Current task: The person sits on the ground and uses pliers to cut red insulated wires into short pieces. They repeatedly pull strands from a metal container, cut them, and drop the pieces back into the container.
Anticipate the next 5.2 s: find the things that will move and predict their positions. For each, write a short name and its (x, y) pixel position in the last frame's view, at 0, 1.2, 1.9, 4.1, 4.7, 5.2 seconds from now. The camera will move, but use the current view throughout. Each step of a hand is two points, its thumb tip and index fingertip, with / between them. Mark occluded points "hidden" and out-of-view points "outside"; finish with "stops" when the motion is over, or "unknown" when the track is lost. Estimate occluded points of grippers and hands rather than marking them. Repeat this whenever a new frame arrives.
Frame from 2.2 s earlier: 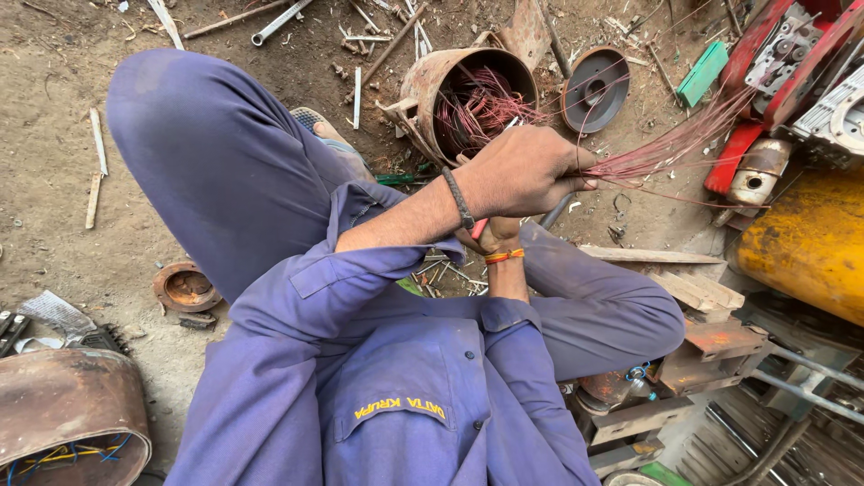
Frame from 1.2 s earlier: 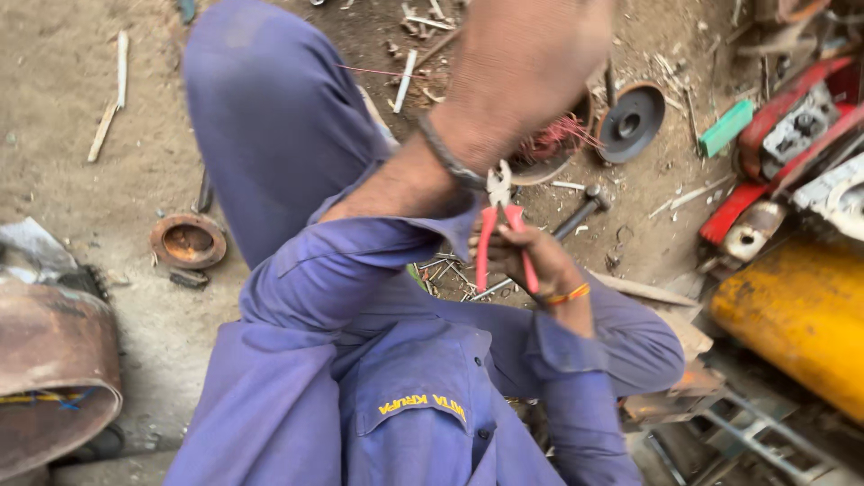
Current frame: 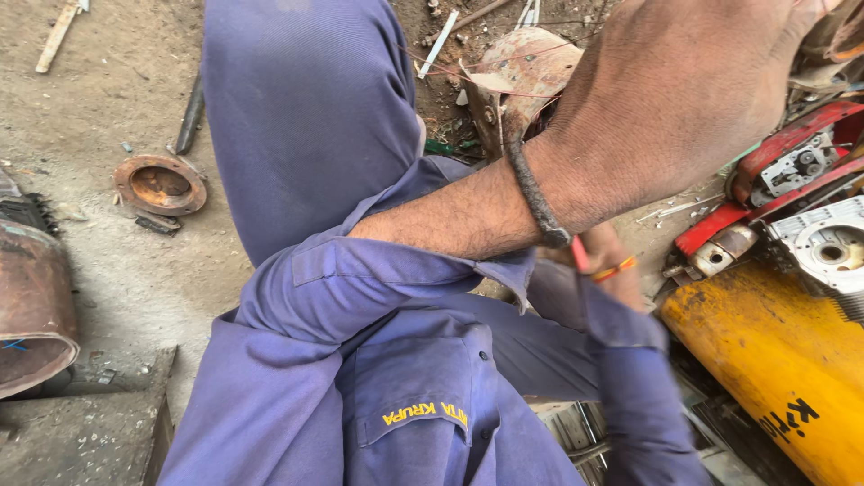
red-handled pliers: (576, 250) outside (579, 290) (572, 231) (549, 234) outside
right hand: (564, 199)/(546, 201) outside (531, 307)/(541, 296) (557, 218)/(533, 193) (537, 202)/(517, 187) outside

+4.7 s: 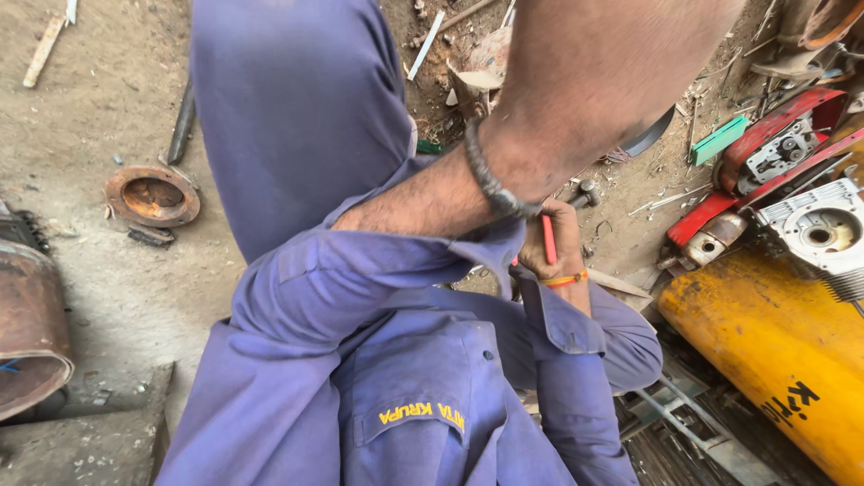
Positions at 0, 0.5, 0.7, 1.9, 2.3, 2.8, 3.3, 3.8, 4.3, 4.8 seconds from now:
red-handled pliers: (547, 229) outside (799, 473) (553, 242) (561, 262) (555, 251) (554, 263) (548, 260) (528, 235) (530, 255)
bundle of red wire strands: hidden hidden (717, 140) hidden outside outside (654, 13) outside outside outside
right hand: (534, 198)/(512, 184) outside outside/(730, 478) (537, 220)/(504, 205) (547, 196)/(510, 211) (561, 200)/(523, 194) (560, 196)/(529, 189) (554, 199)/(517, 199) (517, 228)/(493, 225) (524, 220)/(498, 225)

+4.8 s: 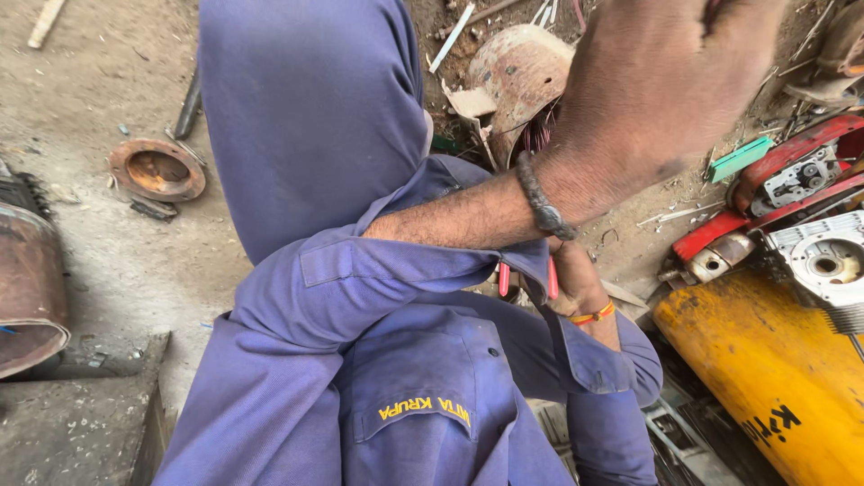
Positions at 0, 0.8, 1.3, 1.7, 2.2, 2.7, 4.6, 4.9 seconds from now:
red-handled pliers: (537, 263) (555, 243) (540, 244) (541, 238) (596, 214) (549, 231) (548, 244) (556, 247)
bundle of red wire strands: (711, 11) outside outside outside outside outside hidden hidden
left hand: outside/(726, 38) outside/(725, 21) outside outside outside outside unknown
right hand: (536, 228)/(509, 230) (550, 253)/(523, 246) (541, 281)/(516, 253) (548, 270)/(528, 258) (618, 258)/(579, 233) (547, 234)/(540, 231) (547, 238)/(517, 230) (547, 255)/(518, 238)

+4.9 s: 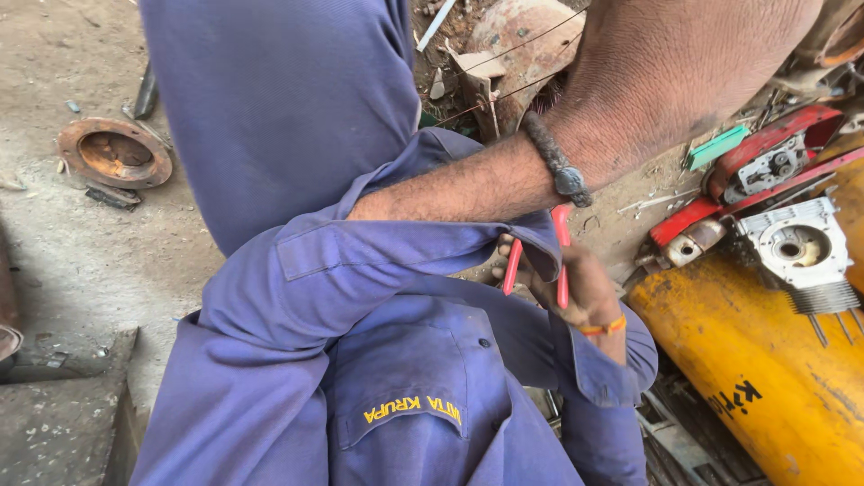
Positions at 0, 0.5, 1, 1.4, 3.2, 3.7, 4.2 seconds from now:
red-handled pliers: (551, 236) (555, 255) outside outside (579, 284) (806, 480) (599, 297)
bundle of red wire strands: hidden hidden (758, 36) (787, 176) hidden (771, 165) (673, 109)
right hand: (542, 245)/(512, 228) (564, 253)/(536, 243) outside (852, 399)/(851, 379) (576, 323)/(560, 302) outside/(746, 439) (548, 321)/(562, 293)

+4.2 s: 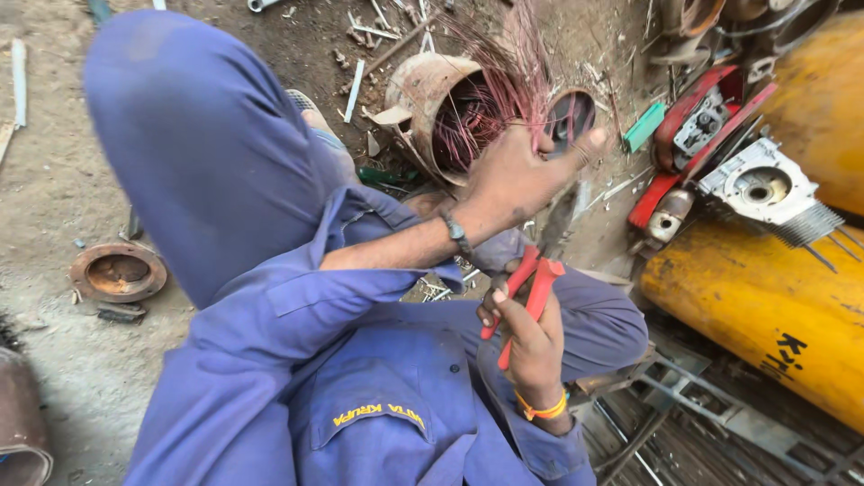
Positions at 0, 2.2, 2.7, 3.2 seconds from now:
red-handled pliers: (540, 263) (497, 237) (497, 246) (757, 389)
right hand: (503, 298)/(510, 271) (479, 247)/(458, 218) (488, 243)/(476, 233) (725, 442)/(704, 393)

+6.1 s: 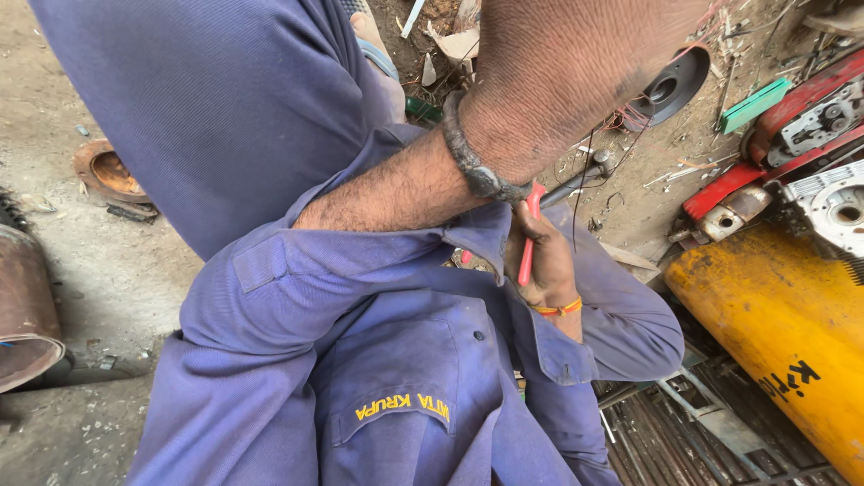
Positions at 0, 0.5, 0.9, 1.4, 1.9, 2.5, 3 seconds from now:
red-handled pliers: (531, 216) (545, 213) (541, 219) (527, 230) (555, 222) (785, 422) (601, 274)
bundle of red wire strands: hidden hidden outside hidden hidden hidden (702, 41)
right hand: (524, 206)/(509, 183) (530, 210)/(521, 194) (533, 214)/(512, 209) (513, 254)/(506, 211) (546, 225)/(530, 199) (712, 464)/(724, 376) (556, 314)/(559, 282)

